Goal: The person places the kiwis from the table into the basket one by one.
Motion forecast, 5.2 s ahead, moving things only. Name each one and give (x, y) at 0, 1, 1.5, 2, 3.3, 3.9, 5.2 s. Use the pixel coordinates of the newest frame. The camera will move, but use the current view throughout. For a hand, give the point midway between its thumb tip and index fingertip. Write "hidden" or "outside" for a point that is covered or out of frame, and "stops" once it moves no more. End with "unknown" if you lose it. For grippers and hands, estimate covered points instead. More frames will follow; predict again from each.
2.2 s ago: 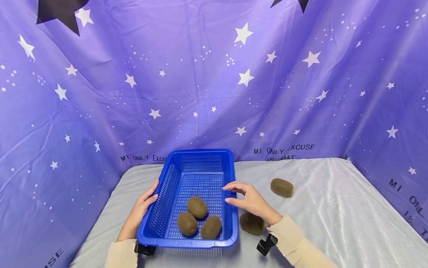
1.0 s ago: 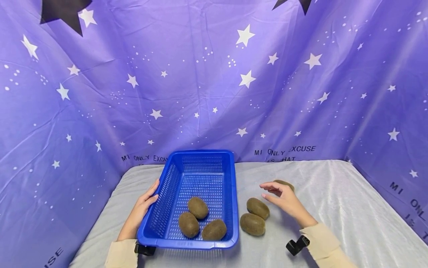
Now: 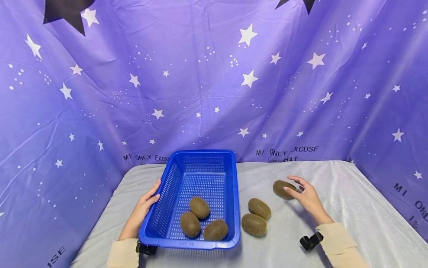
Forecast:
brown kiwi: (285, 190) (285, 189) (283, 188) hidden (241, 187) (231, 191) (222, 207)

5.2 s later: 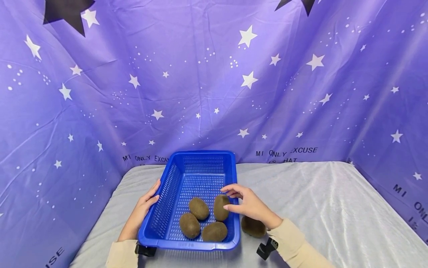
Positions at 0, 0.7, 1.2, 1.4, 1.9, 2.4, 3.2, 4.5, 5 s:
brown kiwi: (221, 208) (207, 191) stops
brown kiwi: (258, 210) (258, 210) (258, 210) (258, 210) (259, 209) (259, 209) (258, 196) (243, 188) (234, 192)
right hand: (226, 200) (251, 200) (262, 201) (261, 203) (260, 207) (260, 206) (259, 193) (244, 185) (234, 189)

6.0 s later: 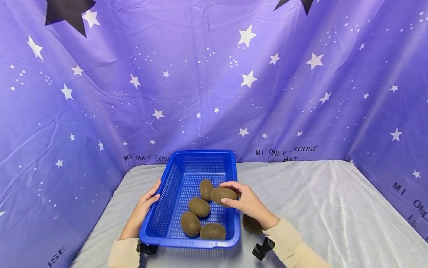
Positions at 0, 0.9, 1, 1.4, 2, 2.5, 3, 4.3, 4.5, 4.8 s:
brown kiwi: (223, 197) (220, 212) stops
brown kiwi: (253, 224) (253, 224) (253, 224) (253, 224) (255, 221) (255, 221) (256, 216) (253, 197) (251, 196) (246, 194)
right hand: (223, 194) (246, 196) (248, 197) (250, 210) (250, 219) (251, 220) (252, 214) (248, 194) (246, 192) (241, 191)

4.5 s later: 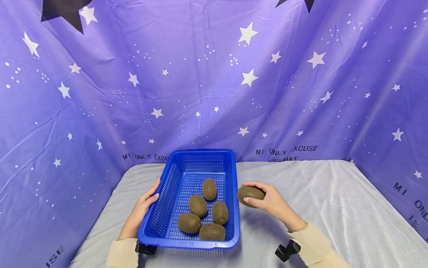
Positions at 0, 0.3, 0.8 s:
brown kiwi: (251, 197) (246, 195) (238, 195)
right hand: (246, 193) (241, 191) (233, 191)

